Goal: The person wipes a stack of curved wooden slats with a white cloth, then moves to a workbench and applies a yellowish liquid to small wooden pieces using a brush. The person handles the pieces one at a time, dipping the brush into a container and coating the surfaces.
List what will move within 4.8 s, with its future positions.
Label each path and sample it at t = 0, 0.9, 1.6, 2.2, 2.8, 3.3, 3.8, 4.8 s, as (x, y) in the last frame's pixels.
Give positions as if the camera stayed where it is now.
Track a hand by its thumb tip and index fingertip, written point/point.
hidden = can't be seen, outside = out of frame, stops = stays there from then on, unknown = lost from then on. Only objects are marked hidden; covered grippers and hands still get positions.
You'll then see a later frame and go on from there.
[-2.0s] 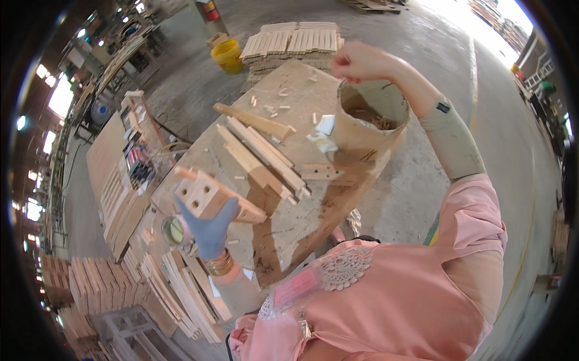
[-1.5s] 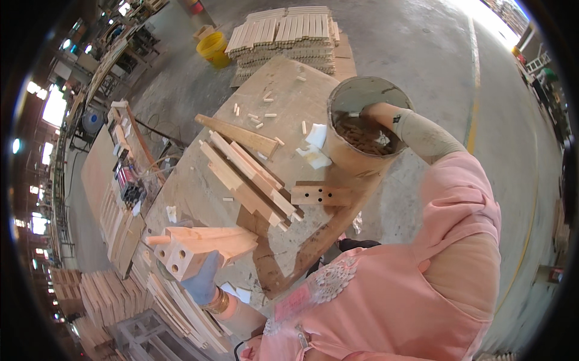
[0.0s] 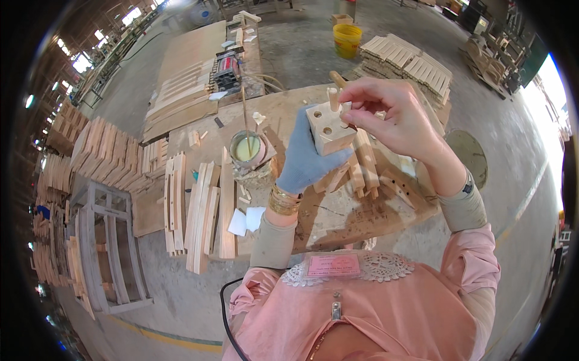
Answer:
wooden leg with four holes in its end: (332, 140) (314, 142) (336, 138) (348, 142) (318, 146) (306, 146) (331, 138) (341, 132)
flat wooden striking block with dark holes: (400, 188) (394, 185) (433, 57) (357, 57) (417, 102) (400, 180) stops
short wooden dowel: (333, 98) (304, 95) (339, 96) (324, 96) (310, 96) (293, 105) (338, 104) (341, 99)
short wooden dowel: (346, 112) (316, 111) (353, 110) (356, 101) (323, 106) (304, 119) (354, 118) (357, 110)
left hand: (350, 150)/(327, 109) (337, 149)/(308, 109) (352, 148)/(330, 108) (361, 150)/(342, 114) (336, 147)/(309, 107) (324, 152)/(293, 115) (354, 158)/(320, 113) (354, 146)/(331, 107)
right hand: (350, 114)/(346, 100) (376, 151)/(384, 150) (456, 78)/(455, 26) (414, 57)/(385, 6) (424, 117)/(424, 83) (460, 144)/(459, 151) (449, 171)/(448, 168) (415, 76)/(408, 63)

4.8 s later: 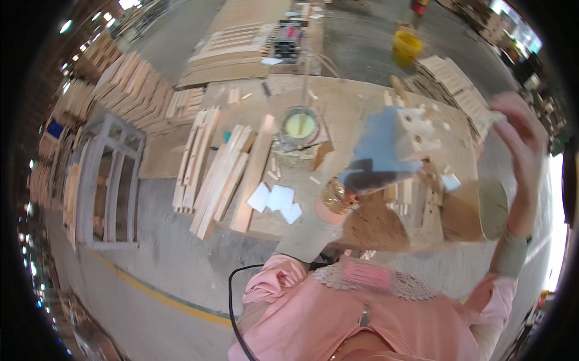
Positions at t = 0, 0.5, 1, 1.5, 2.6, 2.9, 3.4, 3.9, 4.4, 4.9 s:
wooden leg with four holes in its end: (409, 144) (397, 150) (396, 149) (348, 148) (399, 146) (400, 150) (399, 152) (385, 145) (376, 145) (408, 147)
flat wooden striking block with dark holes: (429, 200) (429, 200) (429, 200) (429, 200) (429, 200) (429, 200) (429, 200) (429, 200) (425, 197) (532, 129)
short wooden dowel: (419, 113) (405, 109) (391, 105) (378, 101) (409, 104) (411, 106) (414, 108) (418, 111) (409, 110) (433, 117)
short wooden dowel: (431, 129) (414, 125) (398, 122) (382, 119) (424, 114) (424, 117) (425, 123) (426, 128) (417, 128) (442, 134)
short wooden dowel: (493, 117) (420, 137) (419, 130) (360, 123) (417, 135) (415, 137) (415, 139) (404, 128) (396, 129) (426, 134)
short wooden dowel: hidden hidden hidden hidden (456, 103) (416, 114) (416, 119) (400, 106) (390, 107) (418, 112)
left hand: (416, 162)/(408, 116) (413, 165)/(404, 117) (417, 164)/(412, 118) (391, 160)/(370, 113) (425, 169)/(406, 116) (416, 168)/(406, 121) (416, 171)/(406, 124) (416, 164)/(405, 119) (412, 167)/(400, 118) (425, 166)/(414, 125)
right hand: (496, 124)/(494, 109) (426, 133)/(421, 125) (426, 143)/(425, 133) (481, 191)/(483, 192) (473, 101)/(469, 92) (422, 109)/(421, 103) (421, 121)/(422, 109) (468, 112)/(461, 93) (413, 196)/(437, 183) (548, 137)/(550, 99)

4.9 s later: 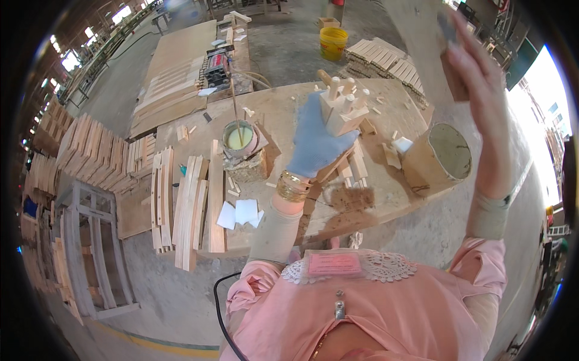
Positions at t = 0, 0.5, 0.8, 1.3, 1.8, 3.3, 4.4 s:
wooden leg with four holes in its end: (344, 125) (345, 121) (344, 118) (338, 114) (312, 103) (295, 153) (295, 153)
flat wooden striking block with dark holes: (434, 50) (349, 72) (351, 71) (350, 63) (394, 144) (393, 156) (393, 156)
short wooden dowel: (348, 87) hidden hidden hidden (298, 64) hidden hidden
short wooden dowel: (362, 97) hidden hidden hidden (315, 68) hidden hidden
short wooden dowel: (347, 103) hidden hidden hidden (303, 77) hidden hidden
short wooden dowel: (334, 88) hidden hidden hidden (287, 73) hidden hidden
round glue can on a thin board base: (240, 138) (240, 138) (240, 138) (240, 138) (240, 138) (240, 138) (223, 129)
thin wooden-handled glue brush: (235, 108) (235, 108) (235, 108) (235, 108) (235, 108) (240, 106) (264, 153)
left hand: (356, 131)/(335, 100) (351, 123)/(330, 95) (349, 122)/(327, 94) (347, 120)/(323, 89) (332, 109)/(294, 82) (177, 183)/(178, 177) (184, 137)/(180, 131)
right hand: (453, 46)/(448, 17) (378, 79)/(358, 43) (380, 74)/(355, 38) (372, 70)/(357, 42) (397, 143)/(404, 128) (242, 97)/(251, 98) (247, 150)/(247, 145)

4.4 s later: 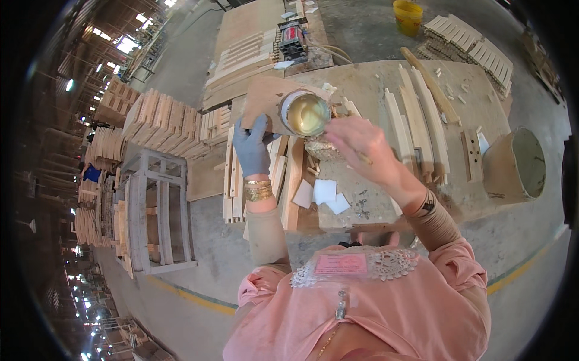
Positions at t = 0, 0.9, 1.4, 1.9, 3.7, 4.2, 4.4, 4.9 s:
round glue can on a thin board base: (306, 114) (303, 130) (303, 130) (305, 135) (301, 152) (306, 145) (306, 141) (313, 127)
thin wooden-handled glue brush: (355, 152) (369, 186) (379, 171) (388, 155) (357, 194) (369, 155) (362, 156) (352, 140)
left hand: (262, 119)/(257, 111) (246, 141)/(236, 133) (243, 143)/(230, 134) (247, 145)/(236, 138) (247, 154)/(240, 146) (257, 142)/(250, 134) (259, 135)/(253, 127) (280, 110)/(276, 105)
right hand: (333, 140)/(334, 134) (333, 168)/(335, 164) (331, 176)/(337, 172) (342, 146)/(338, 144) (330, 177)/(329, 175) (334, 149)/(331, 152) (330, 153)/(329, 155) (332, 136)/(331, 135)

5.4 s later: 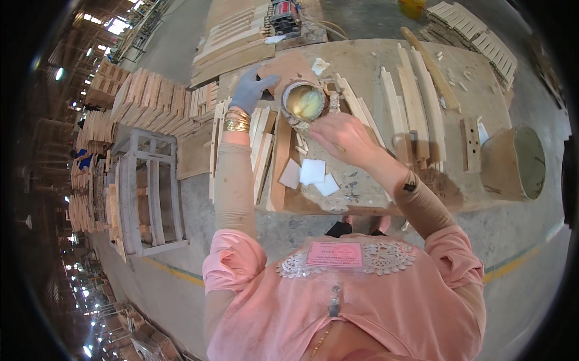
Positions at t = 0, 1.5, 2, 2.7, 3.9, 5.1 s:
thin wooden-handled glue brush: (327, 140) (320, 148) (324, 141) (329, 130) (330, 131) (315, 150)
right hand: (319, 129)/(318, 125) (314, 132)/(317, 133) (316, 134)/(318, 131) (324, 125)/(328, 127) (319, 120)/(319, 119) (311, 142)/(312, 139)

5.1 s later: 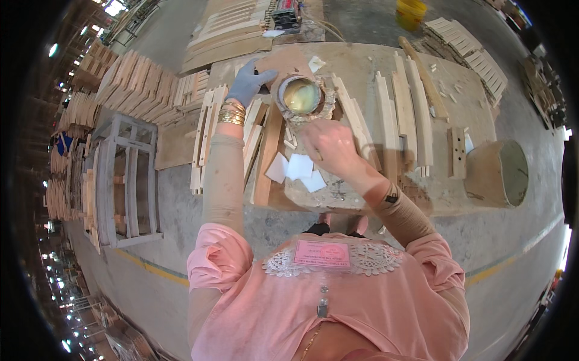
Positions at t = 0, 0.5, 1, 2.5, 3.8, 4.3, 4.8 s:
round glue can on a thin board base: (299, 96) (298, 89) (288, 82) (288, 82) (297, 78) (313, 83) (364, 120)
thin wooden-handled glue brush: (309, 143) (336, 110) (340, 86) (338, 137) (359, 93) (349, 92) (429, 120)
left hand: (276, 70)/(272, 63) (275, 75)/(277, 75) (266, 69)/(268, 68) (268, 105)/(259, 91) (272, 78)/(267, 62) (283, 72)/(283, 57) (344, 94)/(342, 83)
right hand: (306, 134)/(306, 132) (324, 101)/(323, 97) (324, 80)/(326, 86) (326, 124)/(326, 116) (343, 92)/(340, 88) (356, 96)/(353, 89) (419, 115)/(421, 122)

